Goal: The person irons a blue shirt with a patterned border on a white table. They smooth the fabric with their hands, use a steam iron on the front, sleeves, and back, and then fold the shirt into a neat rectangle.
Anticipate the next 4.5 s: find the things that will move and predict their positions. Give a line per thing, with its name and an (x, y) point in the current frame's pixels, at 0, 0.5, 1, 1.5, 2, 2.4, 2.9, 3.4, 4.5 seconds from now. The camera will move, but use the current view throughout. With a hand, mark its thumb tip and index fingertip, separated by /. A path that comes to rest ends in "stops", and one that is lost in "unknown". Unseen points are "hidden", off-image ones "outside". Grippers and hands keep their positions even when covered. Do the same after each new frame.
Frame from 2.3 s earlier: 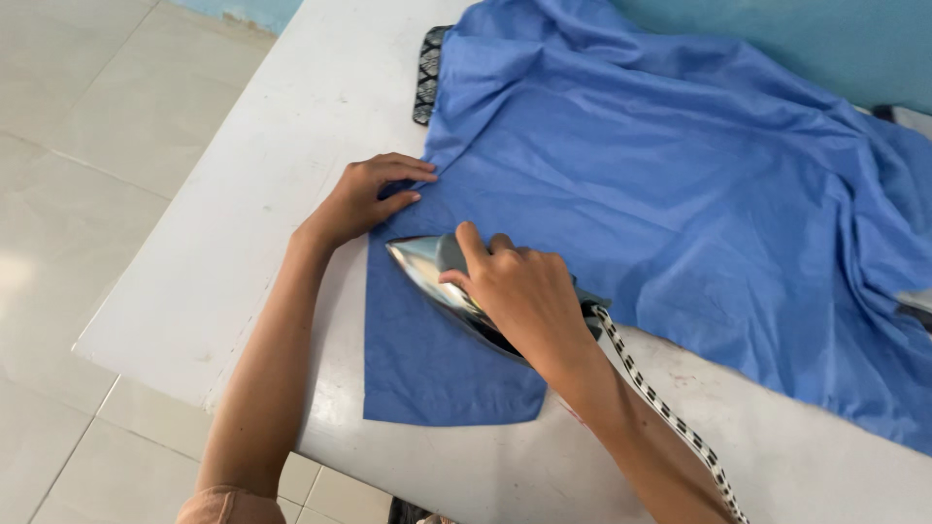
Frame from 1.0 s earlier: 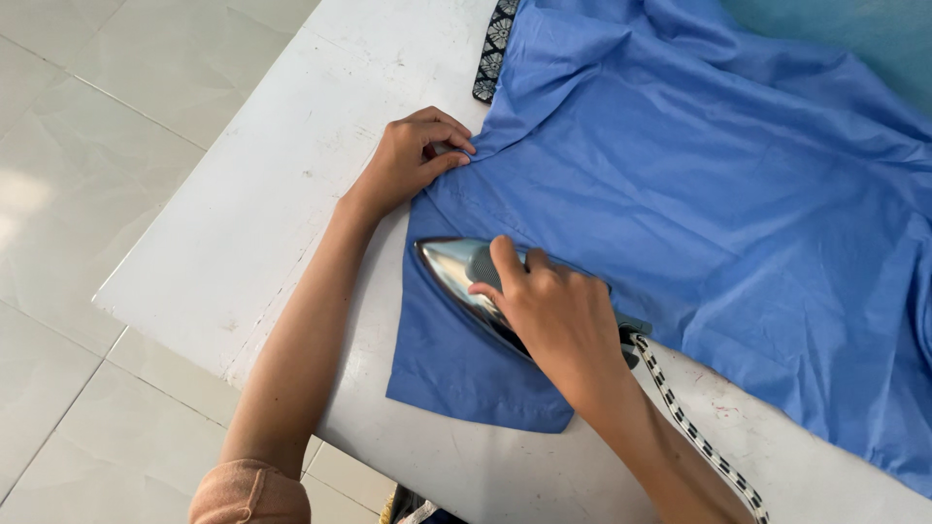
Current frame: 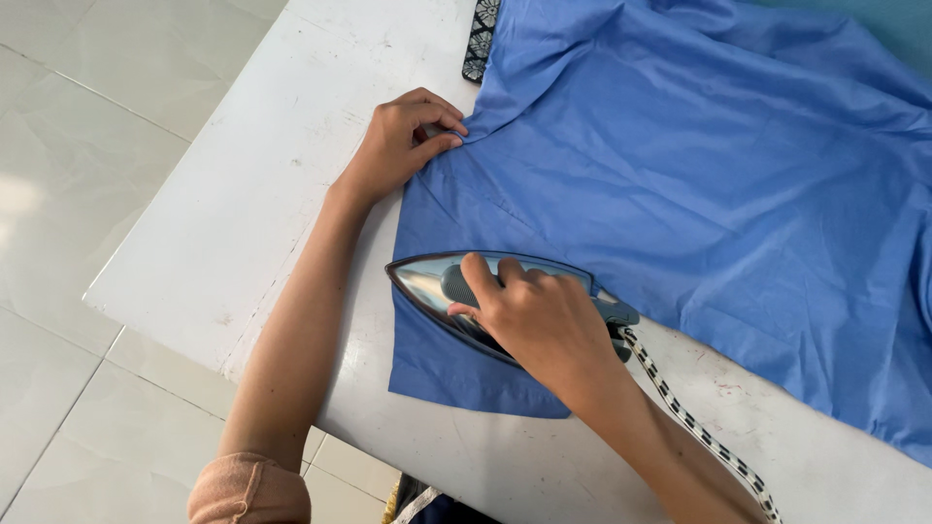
gray clothes iron: (502, 301) (542, 287) (513, 328) (514, 348) outside outside outside outside outside
left hand: (456, 141)/(461, 133) (458, 139)/(463, 133) (459, 143)/(463, 136) (457, 141)/(461, 132) (638, 245)/(677, 229) (910, 430)/outside outside (552, 238)/(574, 186) (476, 371)/(496, 312)
right hand: (451, 312)/(488, 265) (493, 285)/(536, 243) (471, 361)/(505, 313) (488, 389)/(511, 339) outside outside outside (798, 368)/(836, 315) (692, 500)/(713, 427)

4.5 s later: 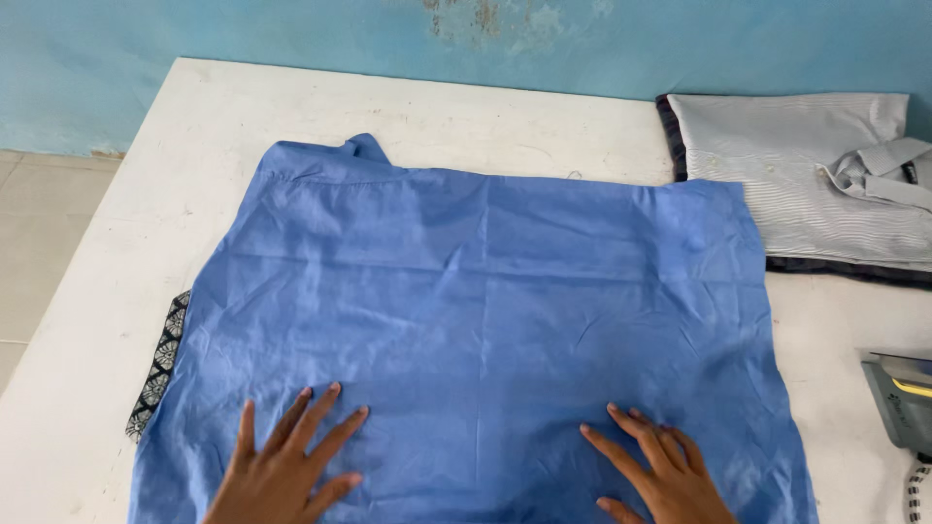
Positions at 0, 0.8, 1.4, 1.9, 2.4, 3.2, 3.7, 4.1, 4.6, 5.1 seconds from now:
blue shirt: (481, 364) (487, 313) (483, 318) (436, 374) (450, 366) (445, 386) (443, 411) (450, 405) (454, 384) (450, 389)
left hand: (361, 454)/(365, 390) (273, 162)/(243, 136) (278, 184)/(244, 130) (202, 305)/(193, 225) (192, 280)/(187, 206) (253, 285)/(308, 239) (437, 348)/(454, 314) (468, 292)/(465, 278) (471, 290)/(476, 266) (547, 364)/(570, 326)
right hand: (597, 484)/(586, 410) (344, 151)/(356, 131) (459, 210)/(460, 142) (554, 324)/(531, 294) (570, 304)/(549, 275) (688, 332)/(667, 289) (701, 424)/(680, 369) (699, 328)/(705, 309) (729, 296)/(750, 278) (770, 278)/(781, 269)

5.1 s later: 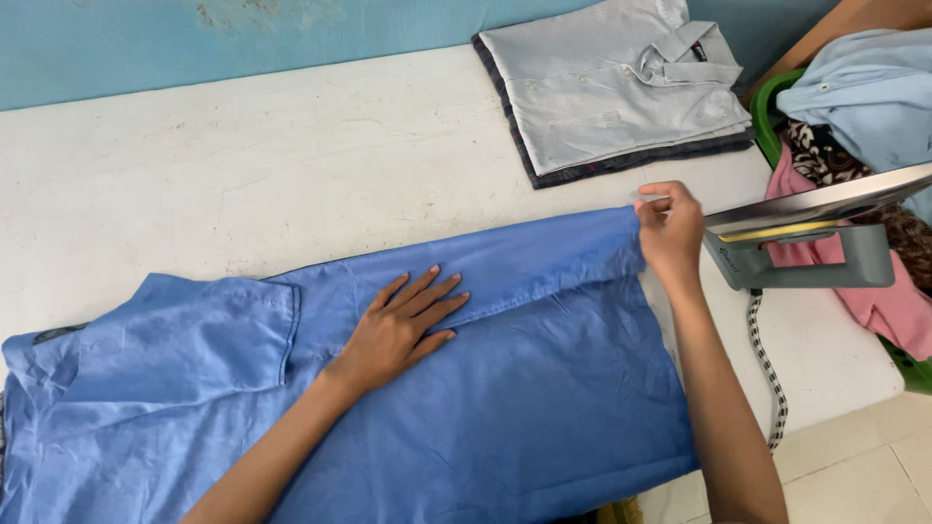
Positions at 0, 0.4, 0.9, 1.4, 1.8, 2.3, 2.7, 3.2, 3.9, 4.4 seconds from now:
blue shirt: (357, 393) (359, 395) (360, 415) (357, 402) (357, 402) (357, 402) (357, 402) (395, 402) (381, 387) (378, 391)
left hand: (453, 338)/(464, 295) (429, 335)/(444, 313) (412, 368)/(445, 343) (335, 321)/(366, 260) (333, 351)/(377, 297) (414, 305)/(403, 250) (420, 294)/(408, 243) (42, 340)/(50, 313) (114, 298)/(36, 253) (123, 317)/outside
right hand: (635, 201)/(642, 190) (560, 298)/(529, 275) (599, 328)/(561, 302) (581, 273)/(542, 245) (613, 295)/(557, 261) (467, 279)/(467, 227) (561, 253)/(572, 207) (269, 250)/(265, 227) (181, 257)/(188, 238) (221, 499)/(214, 473)

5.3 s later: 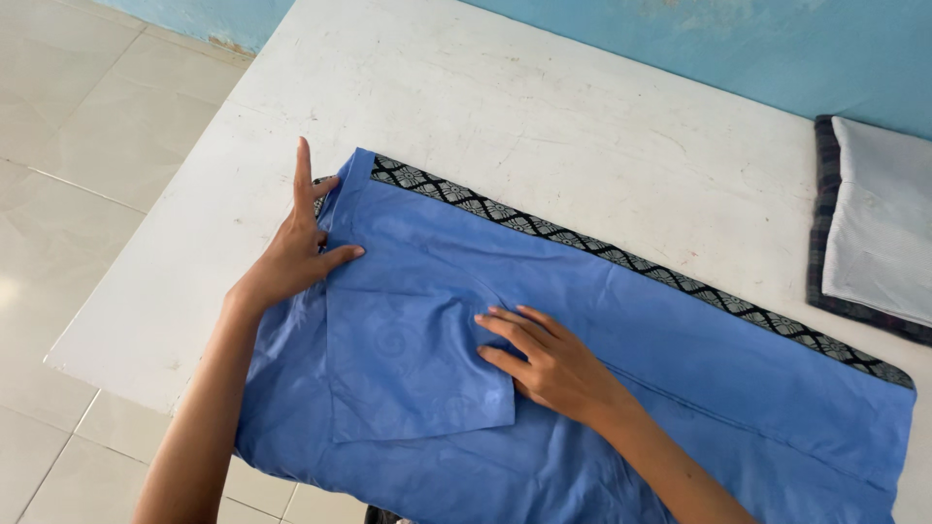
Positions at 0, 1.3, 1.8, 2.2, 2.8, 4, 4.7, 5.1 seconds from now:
gray clothes iron: outside outside outside outside outside outside outside (706, 243)
blue shirt: (553, 386) (552, 385) (555, 388) (555, 393) (591, 385) stops
left hand: (363, 253)/(300, 139) (363, 260)/(366, 222) (382, 250)/(383, 229) (374, 220)/(360, 186) (458, 252)/(465, 201) (704, 347)/(746, 309) (643, 234)/(673, 206) (409, 173)/(412, 149)
right hand: (511, 368)/(487, 353) (503, 245)/(502, 272) (491, 274)/(501, 248) (485, 279)/(501, 226) (517, 293)/(543, 238) outside outside (683, 218)/(744, 182)

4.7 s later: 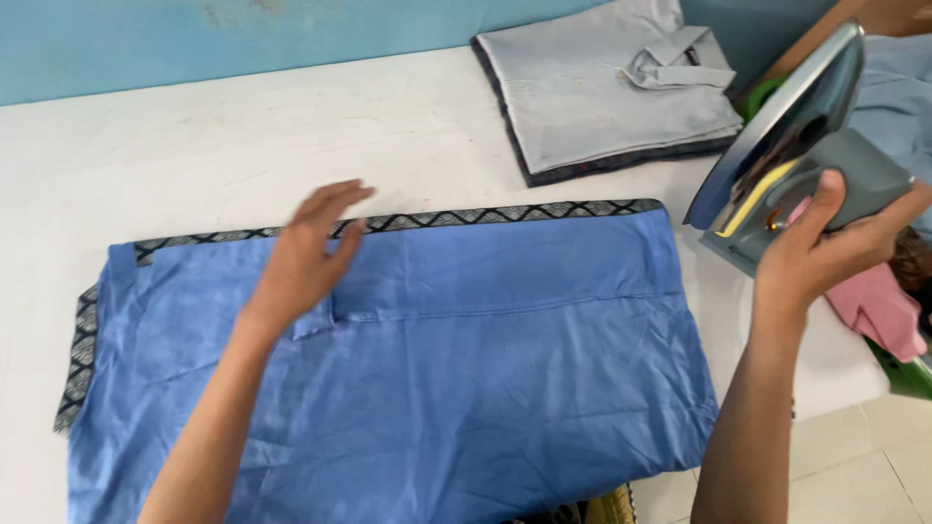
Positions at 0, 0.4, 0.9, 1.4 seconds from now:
gray clothes iron: (794, 167) (340, 219) (271, 288) (265, 280)
left hand: (360, 226)/(369, 191) (144, 279)/(135, 255) (139, 274)/(114, 255) (144, 269)/(123, 255)
right hand: (822, 196)/(895, 176) (325, 206)/(356, 153) (228, 295)/(253, 248) (216, 285)/(242, 236)

